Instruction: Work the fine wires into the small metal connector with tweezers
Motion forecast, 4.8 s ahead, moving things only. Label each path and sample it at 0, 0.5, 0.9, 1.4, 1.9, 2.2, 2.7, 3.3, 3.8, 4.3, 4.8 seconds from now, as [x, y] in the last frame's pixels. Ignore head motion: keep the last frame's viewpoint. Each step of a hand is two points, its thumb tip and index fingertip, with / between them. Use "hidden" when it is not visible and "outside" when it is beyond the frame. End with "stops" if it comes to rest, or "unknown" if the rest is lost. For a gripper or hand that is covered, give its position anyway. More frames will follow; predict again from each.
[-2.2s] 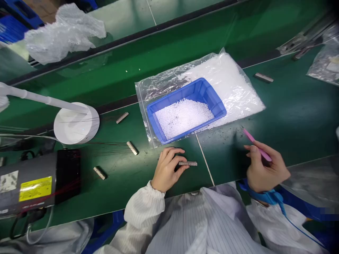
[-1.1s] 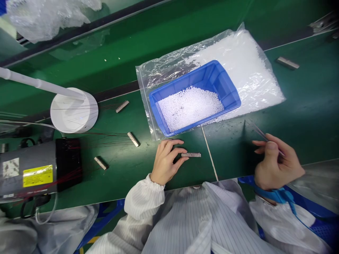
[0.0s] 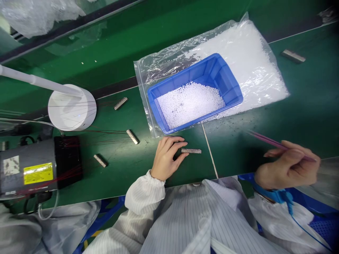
pink tweezers: [281, 145] [264, 145] [261, 143] [260, 142] [260, 143] [260, 143] [269, 148] [266, 145] stops
right hand: [304, 151]/[285, 142] [255, 143]/[251, 152] [252, 140]/[247, 147] [251, 140]/[246, 146] [251, 139]/[246, 146] [251, 140]/[246, 146] [263, 141]/[252, 145] [259, 140]/[249, 144] stops

